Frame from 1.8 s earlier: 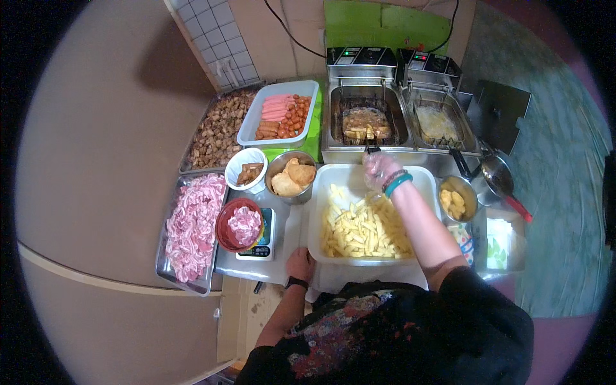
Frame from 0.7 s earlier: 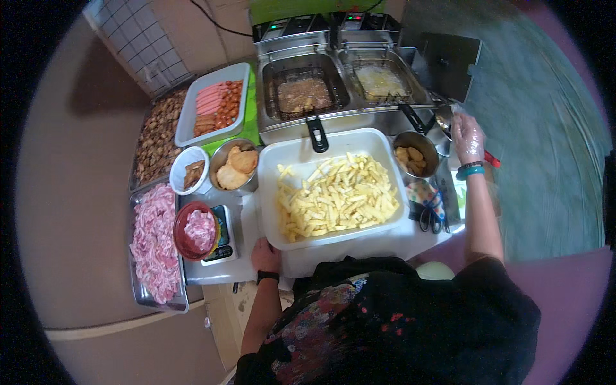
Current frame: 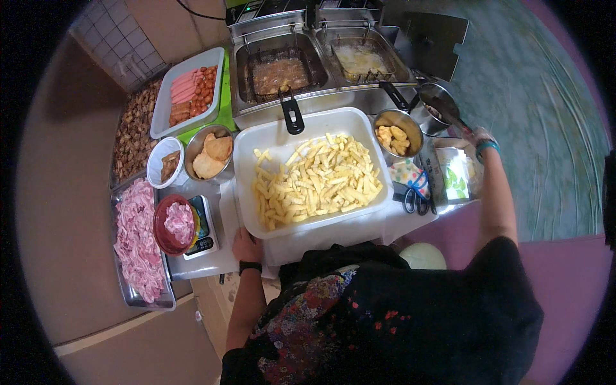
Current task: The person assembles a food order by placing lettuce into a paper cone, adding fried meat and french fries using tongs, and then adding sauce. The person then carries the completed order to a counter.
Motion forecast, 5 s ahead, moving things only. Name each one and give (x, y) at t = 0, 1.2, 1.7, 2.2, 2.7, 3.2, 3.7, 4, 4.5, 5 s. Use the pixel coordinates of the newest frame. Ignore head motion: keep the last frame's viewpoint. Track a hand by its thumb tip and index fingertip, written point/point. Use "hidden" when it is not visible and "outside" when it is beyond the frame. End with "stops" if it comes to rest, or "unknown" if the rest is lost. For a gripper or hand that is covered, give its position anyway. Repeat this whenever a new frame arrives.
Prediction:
metal tongs with red handle: (452, 116) (300, 72) (295, 65) (300, 52) (307, 58) (299, 68) (298, 64) (293, 67) (292, 69) (301, 58)
right hand: (464, 135)/(471, 136) (321, 71)/(327, 64) (316, 70)/(329, 62) (342, 44)/(342, 37) (332, 51)/(337, 45) (318, 71)/(325, 63) (334, 57)/(337, 51) (320, 63)/(321, 55) (311, 74)/(319, 66) (340, 49)/(339, 37)

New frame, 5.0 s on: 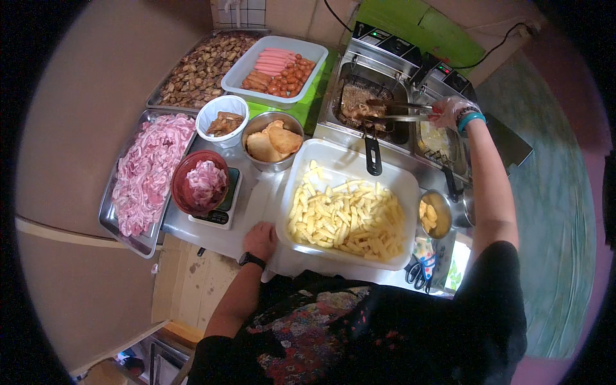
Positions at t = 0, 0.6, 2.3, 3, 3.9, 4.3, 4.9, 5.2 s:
metal tongs with red handle: (402, 112) (398, 104) (383, 113) (389, 111) hidden hidden hidden hidden
left hand: (273, 231)/(270, 230) (273, 230)/(268, 230) (272, 230)/(268, 230) (273, 230)/(268, 230) (277, 228)/(276, 229) (277, 225)/(276, 224) stops
right hand: (434, 124)/(437, 112) (418, 114)/(426, 111) (403, 129)/(410, 123) (405, 125)/(414, 124) (408, 126)/(419, 122) (380, 168)/(387, 162) (340, 180)/(346, 173) (347, 145)/(353, 138)

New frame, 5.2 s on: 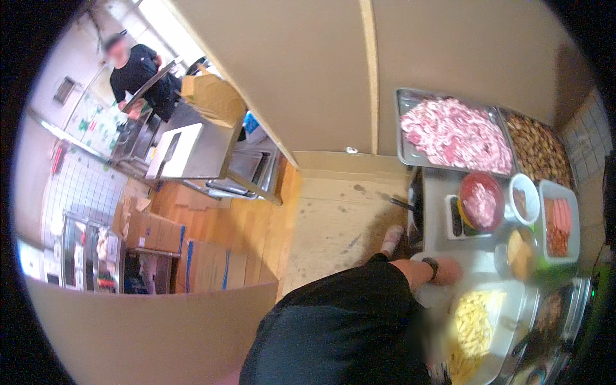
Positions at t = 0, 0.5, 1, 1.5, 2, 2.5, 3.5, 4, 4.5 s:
metal tongs with red handle: hidden (548, 339) (545, 340) (541, 332) (550, 331) (542, 325) (541, 338) stops
left hand: (452, 277)/(451, 275) (449, 274)/(447, 271) (448, 273)/(447, 270) (448, 273)/(447, 270) (447, 273)/(447, 269) (449, 273)/(447, 269) (448, 272)/(446, 268) (447, 267)/(447, 263) (438, 263)/(442, 258)
right hand: (517, 310)/(521, 312) (543, 365)/(546, 366) (542, 358)/(545, 361) (532, 346)/(534, 350) (537, 359)/(538, 365) (532, 347)/(533, 351) (520, 352)/(514, 360) (521, 348)/(517, 354) (519, 350)/(515, 354)

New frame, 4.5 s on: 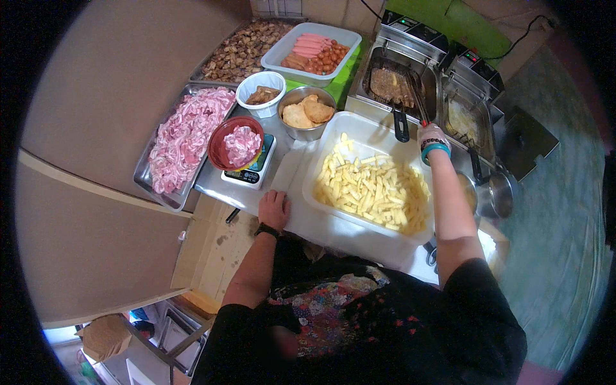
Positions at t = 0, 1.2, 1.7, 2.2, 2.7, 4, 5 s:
metal tongs with red handle: (418, 99) (418, 100) (419, 103) (424, 104) (417, 100) (417, 102) (433, 124)
right hand: (421, 128)/(426, 132) (423, 132)/(426, 134) (424, 131)/(427, 132) (424, 135)/(426, 137) (420, 132)/(424, 135) (414, 130)/(421, 136) (439, 153)/(444, 159)

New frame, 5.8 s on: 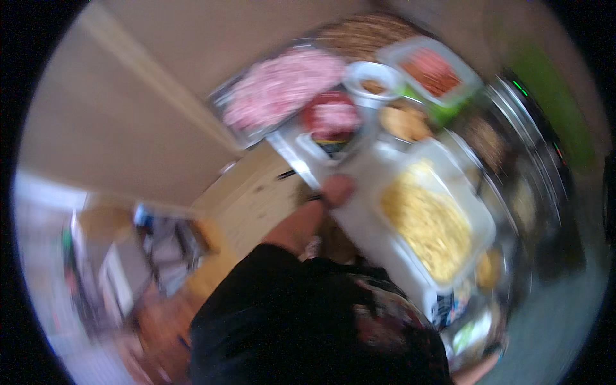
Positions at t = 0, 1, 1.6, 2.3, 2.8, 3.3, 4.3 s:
wire fryer basket of fried meat with black handle: (484, 142) (484, 142) (484, 142) (484, 142) (484, 142) (484, 142) (502, 142)
brown paper takeout box lined with lettuce: hidden (85, 227) (84, 221) (173, 145) (392, 174) (395, 168) (388, 166)
left hand: (347, 191)/(344, 191) (98, 232)/(92, 234) (89, 231)/(89, 232) (161, 208)/(159, 207) (330, 225)/(336, 189) (356, 186)/(361, 179) (353, 184)/(358, 179)
right hand: (507, 308)/(506, 313) (437, 196)/(451, 196) (417, 184)/(420, 185) (285, 193)/(289, 173) (403, 219)/(408, 193) (428, 213)/(429, 193) (455, 192)/(457, 186)

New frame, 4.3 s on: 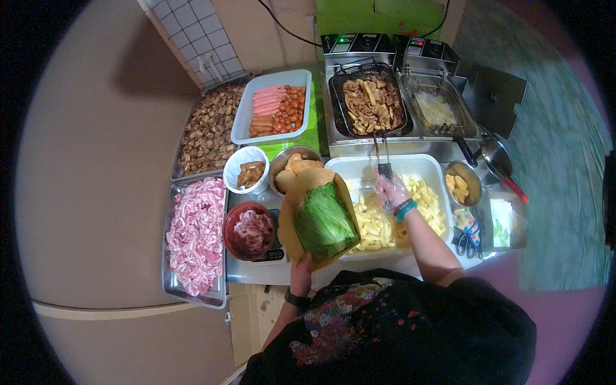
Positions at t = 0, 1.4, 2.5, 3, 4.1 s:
brown paper takeout box lined with lettuce: (319, 218) (322, 214) (307, 204) (288, 175) (288, 173)
left hand: (312, 258)/(311, 249) (316, 253)/(312, 242) (300, 247)/(295, 235) (277, 200)/(276, 195) (322, 231)/(324, 224)

